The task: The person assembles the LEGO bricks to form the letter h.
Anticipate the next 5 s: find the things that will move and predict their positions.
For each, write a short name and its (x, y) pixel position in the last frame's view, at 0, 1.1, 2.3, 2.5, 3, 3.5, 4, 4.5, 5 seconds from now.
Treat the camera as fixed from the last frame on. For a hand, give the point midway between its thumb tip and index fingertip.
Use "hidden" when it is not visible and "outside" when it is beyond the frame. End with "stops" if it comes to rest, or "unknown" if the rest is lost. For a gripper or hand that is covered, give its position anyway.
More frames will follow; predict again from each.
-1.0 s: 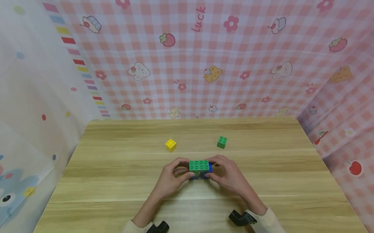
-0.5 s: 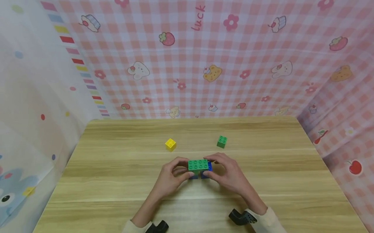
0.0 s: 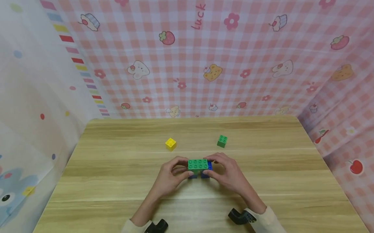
right hand: (202, 163) (202, 164) (201, 164) (201, 164) (201, 165) (201, 164) (204, 162) (209, 156) (213, 149)

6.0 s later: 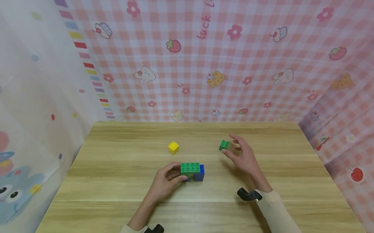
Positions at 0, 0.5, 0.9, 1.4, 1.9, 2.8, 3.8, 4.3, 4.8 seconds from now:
small green square brick: (224, 146) (224, 146) (224, 146) (223, 146) (220, 148) (210, 153) (196, 157) (190, 160) (187, 161)
right hand: (223, 142) (222, 142) (221, 144) (220, 144) (217, 146) (208, 151) (194, 155) (188, 158) (185, 160)

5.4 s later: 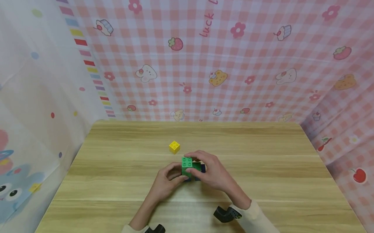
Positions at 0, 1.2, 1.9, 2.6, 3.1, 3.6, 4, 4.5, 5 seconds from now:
green and blue LEGO arch: (195, 171) (196, 170) (196, 171) (201, 172) (205, 172) (208, 172) stops
small green square brick: (187, 164) (187, 165) (188, 165) (194, 164) (198, 165) (202, 165) stops
left hand: (186, 169) (186, 169) (186, 169) (179, 164) (172, 153) (172, 145) (174, 143) (176, 145) (176, 146)
right hand: (185, 161) (185, 162) (189, 166) (196, 165) (200, 165) (203, 165) stops

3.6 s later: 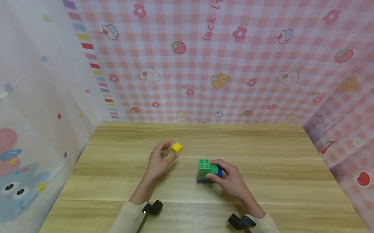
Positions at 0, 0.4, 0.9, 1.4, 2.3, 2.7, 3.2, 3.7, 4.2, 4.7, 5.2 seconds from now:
small yellow square brick: (177, 148) (177, 148) (177, 148) (177, 149) (179, 152) (181, 154) (186, 155) (191, 155) (198, 156) (203, 158) (205, 159)
left hand: (175, 146) (177, 144) (179, 146) (179, 147) (180, 151) (182, 153) (187, 153) (192, 153) (198, 153) (202, 156) (205, 158)

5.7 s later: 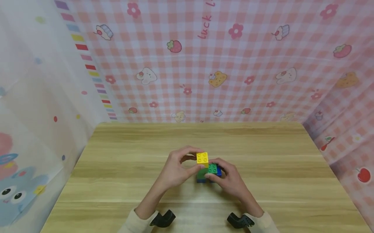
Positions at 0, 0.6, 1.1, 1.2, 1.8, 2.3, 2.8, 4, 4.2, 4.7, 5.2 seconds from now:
small green square brick: (203, 170) (203, 170) (203, 170) (203, 170) (203, 170) (204, 171) (204, 170) (203, 168) (202, 166) (198, 159) (197, 158)
small yellow square brick: (202, 159) (204, 158) (203, 159) (203, 159) (204, 160) (204, 160) (204, 160) (203, 156) (202, 154) (198, 148) (197, 147)
left hand: (203, 158) (203, 157) (203, 158) (203, 158) (204, 159) (203, 159) (200, 160) (200, 165) (199, 165) (196, 162) (195, 162)
right hand: (204, 167) (203, 167) (204, 166) (204, 167) (204, 167) (204, 167) (207, 163) (212, 168) (212, 168) (209, 168) (208, 167)

